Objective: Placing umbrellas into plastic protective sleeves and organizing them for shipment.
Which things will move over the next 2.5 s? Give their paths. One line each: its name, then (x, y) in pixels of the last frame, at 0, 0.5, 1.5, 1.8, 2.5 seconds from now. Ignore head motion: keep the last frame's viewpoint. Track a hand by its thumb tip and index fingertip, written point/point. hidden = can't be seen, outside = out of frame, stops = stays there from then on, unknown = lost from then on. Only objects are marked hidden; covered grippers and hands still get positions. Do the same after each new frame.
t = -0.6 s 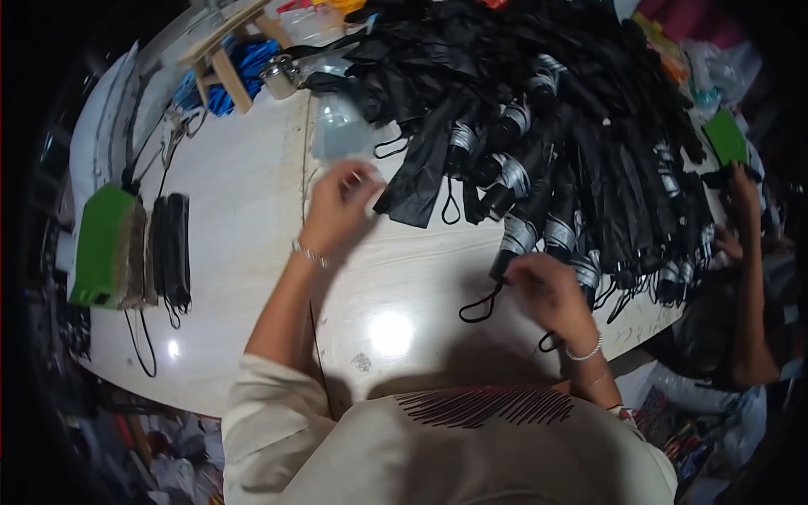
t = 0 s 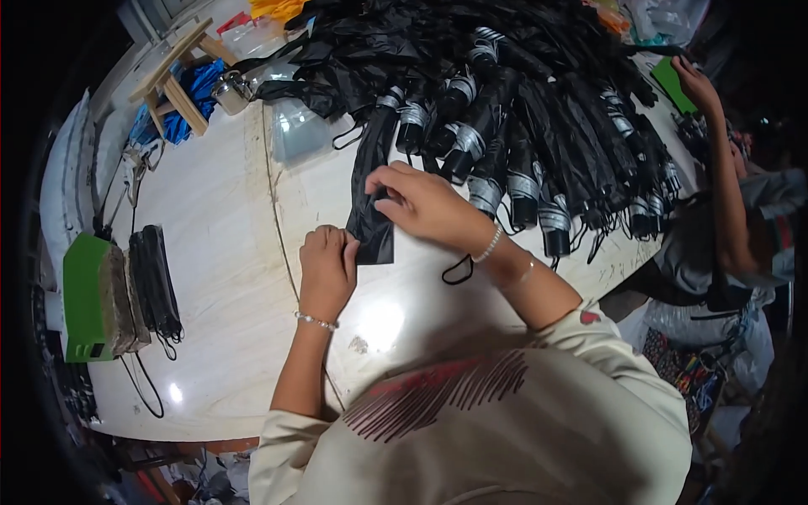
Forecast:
black umbrella sleeve: (371, 196) (374, 192) (352, 215) (324, 222) (350, 227)
folded black umbrella: hidden (563, 156) (381, 276) (396, 274) (429, 262)
left hand: (347, 261)/(344, 259) (356, 250)/(357, 242) (323, 245)/(320, 244) (336, 258)/(334, 265) (330, 270)/(328, 260)
right hand: (387, 209)/(376, 200) (536, 114)/(547, 92) (365, 283)/(355, 248) (365, 261)/(364, 243) (430, 294)/(422, 234)

